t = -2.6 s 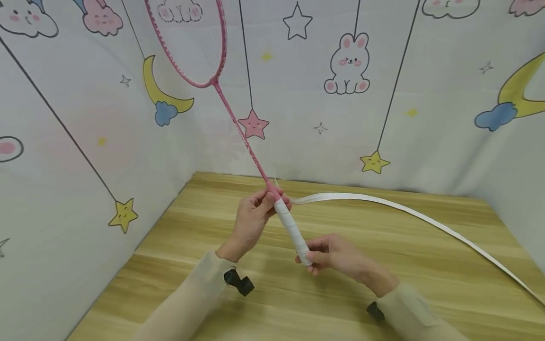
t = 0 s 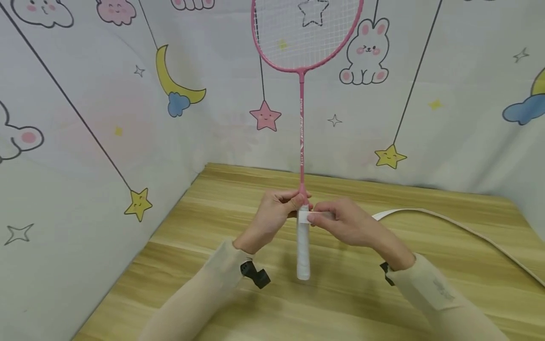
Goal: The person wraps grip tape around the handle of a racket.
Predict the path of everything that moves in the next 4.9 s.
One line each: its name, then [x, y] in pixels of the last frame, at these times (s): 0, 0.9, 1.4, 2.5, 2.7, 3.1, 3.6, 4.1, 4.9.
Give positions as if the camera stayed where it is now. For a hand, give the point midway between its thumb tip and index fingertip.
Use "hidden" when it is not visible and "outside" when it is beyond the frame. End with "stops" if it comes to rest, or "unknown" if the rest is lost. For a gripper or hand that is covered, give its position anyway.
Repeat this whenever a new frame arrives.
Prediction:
pink badminton racket: [301, 117] [307, 125] [312, 123] [340, 130] [338, 127] [323, 130] [321, 128] [326, 121] [352, 115]
left hand: [304, 197] [312, 202] [318, 208] [321, 220] [321, 219] [318, 216] [314, 213] [318, 215] [311, 209]
right hand: [306, 222] [309, 222] [310, 221] [319, 232] [320, 232] [318, 228] [315, 224] [309, 225] [315, 211]

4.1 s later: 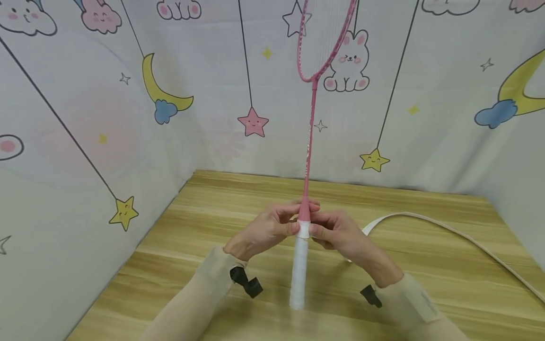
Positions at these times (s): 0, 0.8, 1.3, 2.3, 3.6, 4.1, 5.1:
pink badminton racket: [311, 126] [335, 120] [329, 124] [335, 128] [321, 122] [323, 122] [342, 113]
white grip tape strip: [419, 216] [413, 214] [415, 215] [411, 214] [408, 225] stops
right hand: [296, 227] [303, 213] [305, 212] [303, 211] [312, 219] [303, 220] [305, 217]

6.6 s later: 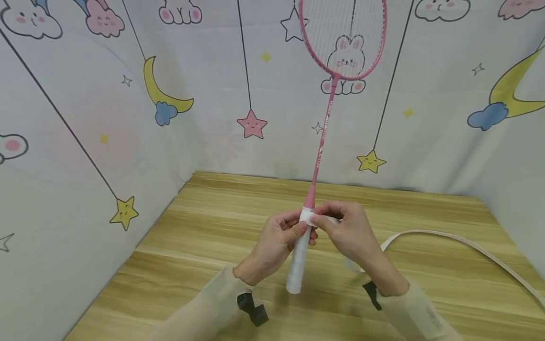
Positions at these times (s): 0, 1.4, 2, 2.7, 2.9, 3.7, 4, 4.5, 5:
pink badminton racket: [326, 121] [328, 130] [328, 128] [330, 128] [329, 126] [316, 112] [317, 116] [324, 123] [320, 117]
white grip tape strip: [397, 235] [393, 240] [391, 243] [391, 246] [390, 247] [395, 248] stops

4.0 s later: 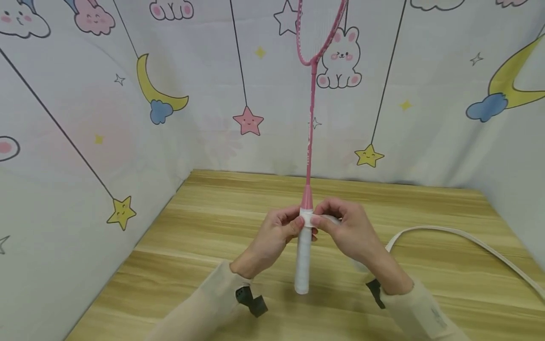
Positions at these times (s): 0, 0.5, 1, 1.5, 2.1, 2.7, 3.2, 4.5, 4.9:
pink badminton racket: [312, 112] [319, 119] [314, 113] [303, 116] [305, 117] [296, 124] [301, 122] [293, 119] [297, 117]
white grip tape strip: [390, 244] [393, 242] [392, 245] [390, 248] [398, 249] [396, 250] [392, 249] [398, 257] [400, 257]

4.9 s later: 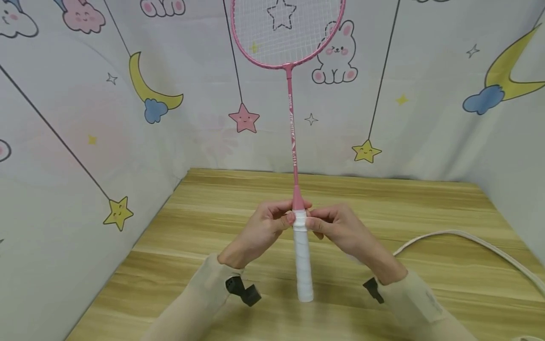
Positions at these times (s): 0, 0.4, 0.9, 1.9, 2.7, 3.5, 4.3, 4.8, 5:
pink badminton racket: [291, 115] [294, 101] [301, 103] [287, 111] [283, 112] [285, 111] [294, 103] [272, 105] [266, 108]
white grip tape strip: [396, 253] [390, 249] [389, 256] [405, 261] [398, 269] [412, 270] [398, 269] stops

